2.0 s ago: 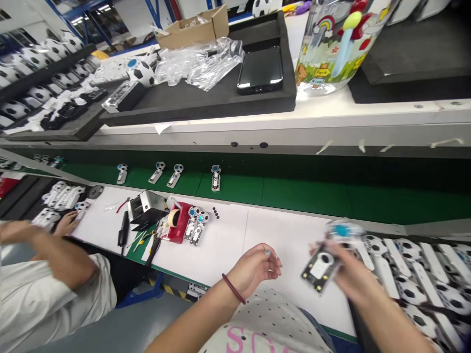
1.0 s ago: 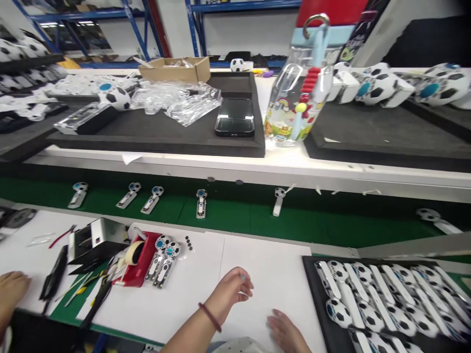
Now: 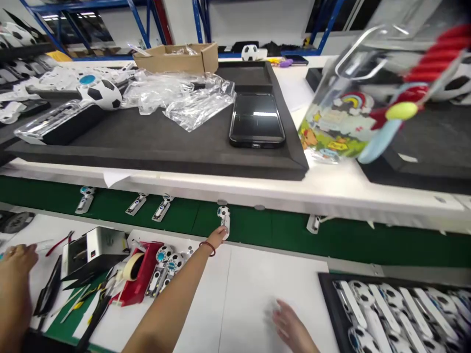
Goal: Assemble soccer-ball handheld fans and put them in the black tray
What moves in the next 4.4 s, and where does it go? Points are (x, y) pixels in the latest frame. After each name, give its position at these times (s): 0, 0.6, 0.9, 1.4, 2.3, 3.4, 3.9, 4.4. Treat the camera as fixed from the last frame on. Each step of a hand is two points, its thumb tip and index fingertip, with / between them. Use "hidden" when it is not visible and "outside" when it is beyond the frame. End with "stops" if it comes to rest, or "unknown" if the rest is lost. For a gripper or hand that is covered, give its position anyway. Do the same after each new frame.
soccer-ball handheld fan: (224, 221) outside hidden hidden hidden outside hidden hidden
left hand: (229, 233)/(228, 233) outside outside outside outside outside outside outside
right hand: (279, 301)/(274, 298) (263, 311)/(261, 279) (280, 344)/(273, 303) outside outside/(292, 345) outside unknown

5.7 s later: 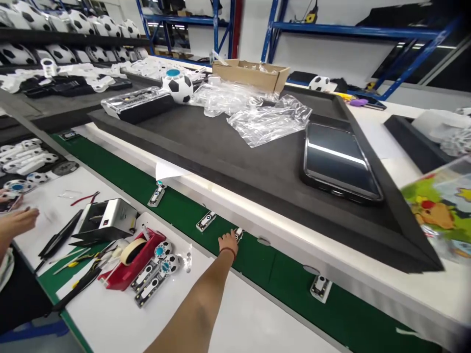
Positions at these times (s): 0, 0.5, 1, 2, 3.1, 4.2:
soccer-ball handheld fan: (236, 237) (253, 327) outside hidden hidden hidden
soccer-ball handheld fan: (207, 221) (221, 255) (249, 323) hidden outside outside

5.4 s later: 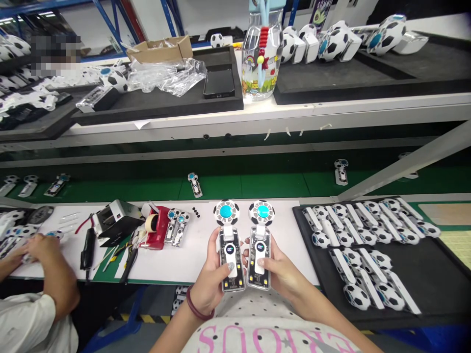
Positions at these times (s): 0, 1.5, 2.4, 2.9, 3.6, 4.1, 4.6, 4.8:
soccer-ball handheld fan: (261, 243) (376, 204) (317, 171) stops
soccer-ball handheld fan: (230, 245) hidden (276, 165) stops
soccer-ball handheld fan: (194, 184) (194, 184) (218, 177) (230, 184) (252, 210) (252, 234) (255, 243) (256, 242)
right hand: (257, 259)/(256, 230) (334, 194)/(321, 202) (287, 210)/(294, 212) (279, 216)/(283, 220) (259, 203)/(248, 195) (258, 220)/(244, 212) (259, 224)/(245, 214) (260, 225)/(247, 213)

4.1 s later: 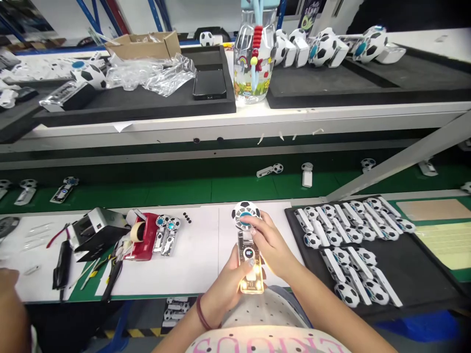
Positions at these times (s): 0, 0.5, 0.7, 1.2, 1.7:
soccer-ball handheld fan: (249, 246) (252, 254) (252, 253) (254, 250) (264, 260)
left hand: (256, 258)/(252, 244) (260, 269)/(254, 249) (262, 271)/(256, 249) (265, 278)/(258, 248) (270, 289)/(263, 251)
right hand: (254, 230)/(239, 221) (256, 235)/(240, 224) (257, 236)/(243, 224) (251, 239)/(258, 204) (257, 250)/(248, 246)

